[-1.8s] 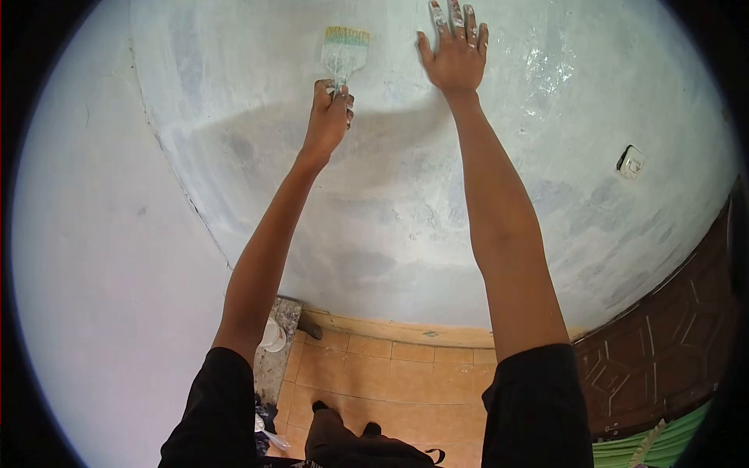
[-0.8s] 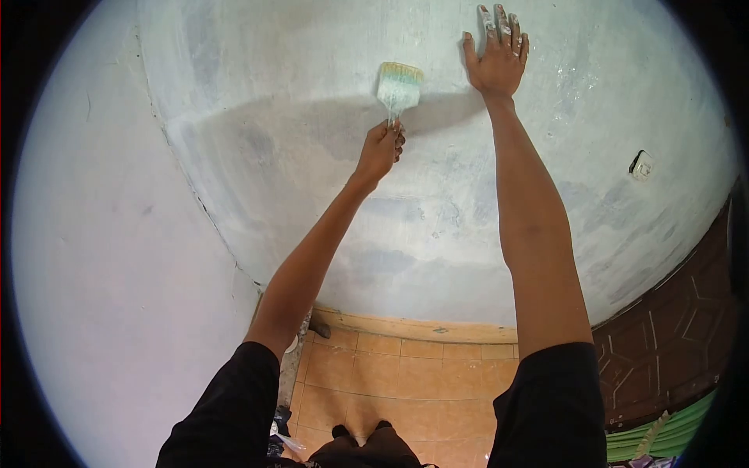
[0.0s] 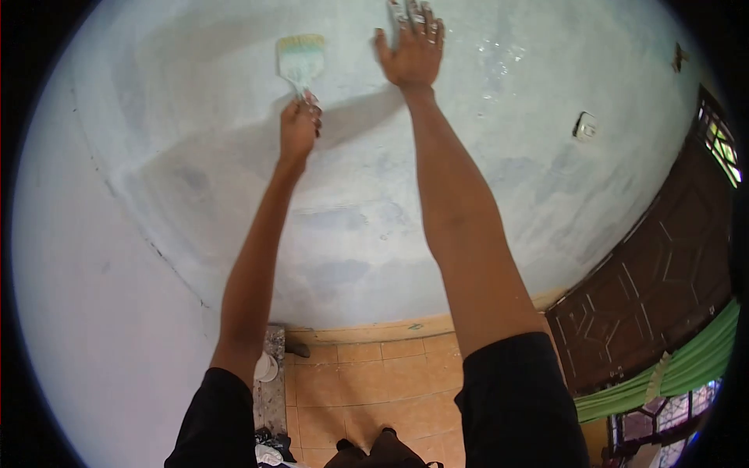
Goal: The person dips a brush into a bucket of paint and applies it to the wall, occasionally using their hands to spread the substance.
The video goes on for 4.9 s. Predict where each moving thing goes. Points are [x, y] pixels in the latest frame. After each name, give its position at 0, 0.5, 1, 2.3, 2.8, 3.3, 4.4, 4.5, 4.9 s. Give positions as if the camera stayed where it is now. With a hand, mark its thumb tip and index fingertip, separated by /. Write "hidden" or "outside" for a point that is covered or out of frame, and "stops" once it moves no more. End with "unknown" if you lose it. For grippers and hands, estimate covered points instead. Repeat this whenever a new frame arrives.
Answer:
wide green paintbrush: [301, 64] [313, 60] [302, 68] [297, 140] [293, 131] [311, 96] [313, 131] [310, 126] [293, 132]
left hand: [309, 96]/[318, 107] [322, 90]/[331, 104] [310, 97]/[320, 112] [302, 169]/[310, 179] [298, 161]/[306, 169] [316, 131]/[324, 142] [316, 160]/[322, 172] [313, 156]/[320, 168] [297, 160]/[304, 173]

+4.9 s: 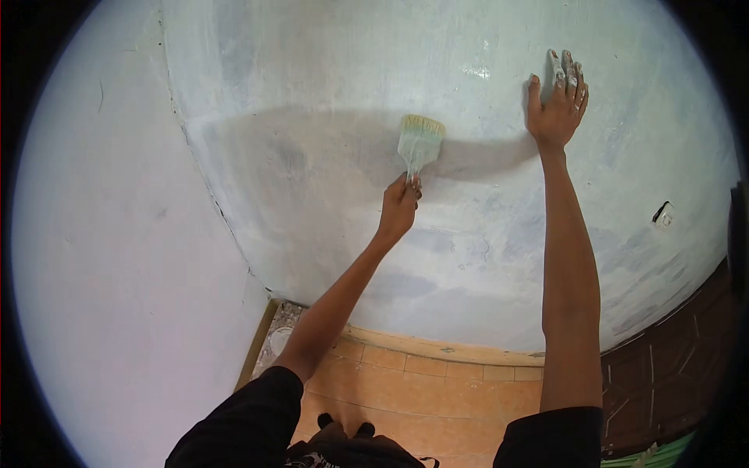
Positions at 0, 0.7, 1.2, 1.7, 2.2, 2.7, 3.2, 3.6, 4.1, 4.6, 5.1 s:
wide green paintbrush: [419, 145] [449, 69] [448, 110] [408, 109] [391, 108] [380, 126] [369, 135] [357, 121] [335, 97] [334, 74] [332, 86]
left hand: [416, 176]/[419, 190] [444, 111]/[445, 124] [441, 152]/[443, 166] [405, 149]/[409, 162] [388, 147]/[395, 160] [374, 160]/[380, 174] [366, 170]/[374, 178] [354, 153]/[360, 166] [331, 129]/[338, 142] [333, 108]/[339, 121] [329, 120]/[335, 132]

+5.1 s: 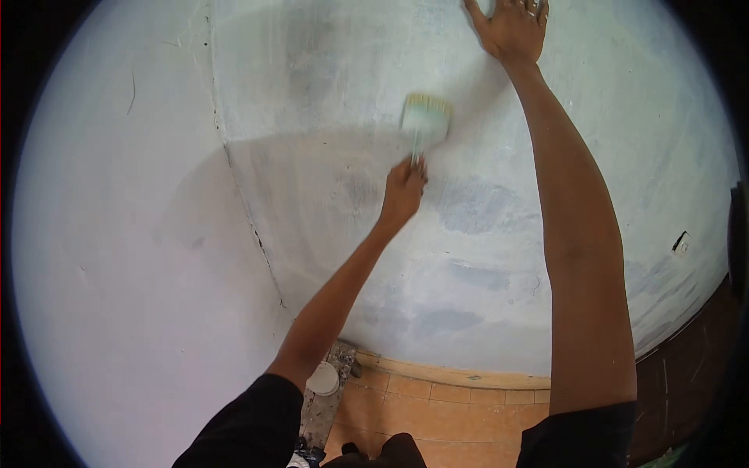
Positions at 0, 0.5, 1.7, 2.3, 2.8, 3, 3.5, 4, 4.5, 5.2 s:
wide green paintbrush: [424, 125] [442, 148] [452, 196] [463, 190] [468, 232] [469, 247] [486, 239] [480, 231] [483, 216] [502, 229]
left hand: [418, 161]/[424, 175] [434, 188]/[437, 199] [447, 228]/[451, 239] [456, 228]/[459, 237] unknown

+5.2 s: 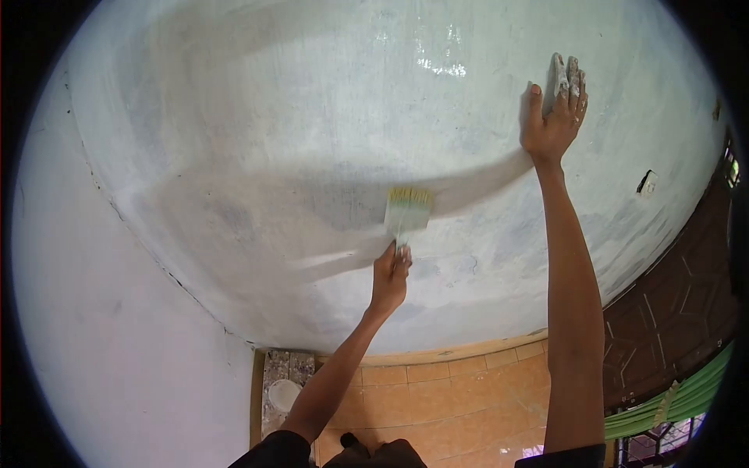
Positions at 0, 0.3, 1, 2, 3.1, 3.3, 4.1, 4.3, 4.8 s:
wide green paintbrush: [406, 214] [421, 199] [422, 233] [437, 234] [472, 218] [462, 225] [472, 219] [455, 232] [438, 236]
left hand: [405, 250]/[410, 255] [419, 243]/[423, 248] [423, 264]/[429, 269] [440, 266]/[446, 270] [472, 254]/[475, 262] [462, 256]/[466, 260] [470, 258]/[472, 262] [457, 262]/[459, 268] [441, 263]/[445, 269]

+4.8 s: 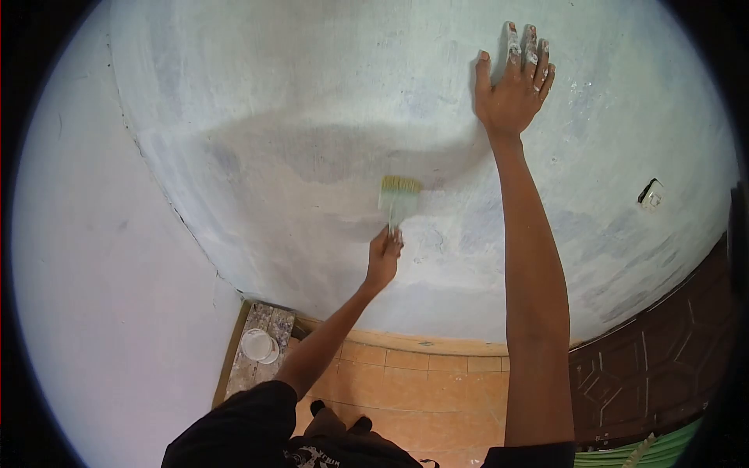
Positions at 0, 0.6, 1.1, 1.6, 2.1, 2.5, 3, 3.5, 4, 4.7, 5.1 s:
wide green paintbrush: [398, 201] [395, 216] [421, 230] [419, 228] [436, 233] [442, 237] [461, 198] [459, 225] [457, 232] [476, 210] [464, 238]
left hand: [396, 227]/[401, 235] [395, 243]/[398, 249] [417, 257]/[423, 257] [416, 256]/[420, 246] [429, 263]/[433, 258] [440, 262]/[443, 265] [457, 235]/[462, 238] [455, 254]/[459, 261] [452, 257]/[456, 267] [469, 244]/[472, 256] [460, 259]/[460, 269]
right hand: [481, 54]/[509, 28] [481, 54]/[510, 30] [481, 55]/[510, 29] [481, 54]/[512, 29] [487, 55]/[513, 26] [486, 55]/[512, 27] [495, 75]/[529, 44] [615, 209]/[633, 199] [575, 235]/[598, 222] [506, 283]/[532, 265] [510, 255]/[538, 233]

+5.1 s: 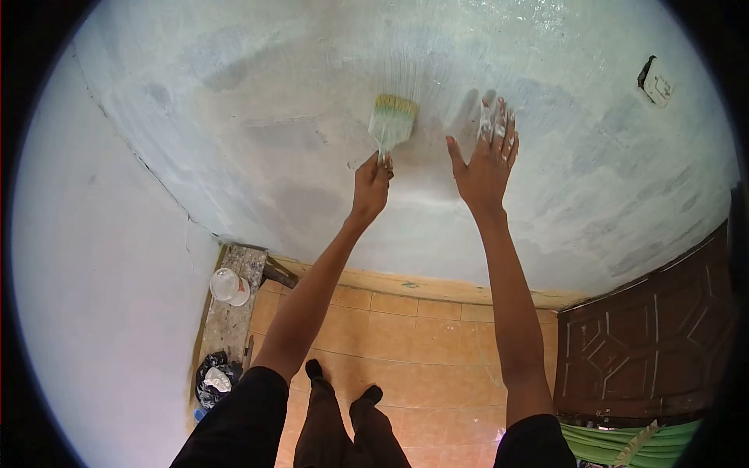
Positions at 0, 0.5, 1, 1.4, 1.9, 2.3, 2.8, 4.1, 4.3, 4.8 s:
wide green paintbrush: [391, 124] [415, 119] [409, 126] [438, 70] [473, 96] [451, 155] [458, 167] [502, 147] [465, 126] [403, 138]
left hand: [387, 151]/[392, 165] [410, 150]/[414, 162] [404, 159]/[411, 168] [429, 123]/[436, 133] [462, 142]/[465, 150] [446, 189]/[449, 194] [453, 195]/[452, 201] [490, 180]/[487, 187] [460, 165]/[464, 171] [399, 173]/[404, 181]
right hand: [450, 136]/[486, 103] [404, 312]/[424, 289] [446, 173]/[477, 143] [447, 197]/[473, 174] [457, 233]/[478, 213] [457, 259]/[475, 237] [439, 283]/[456, 263] [434, 306]/[450, 288] [434, 314]/[449, 296] [405, 336]/[418, 320]

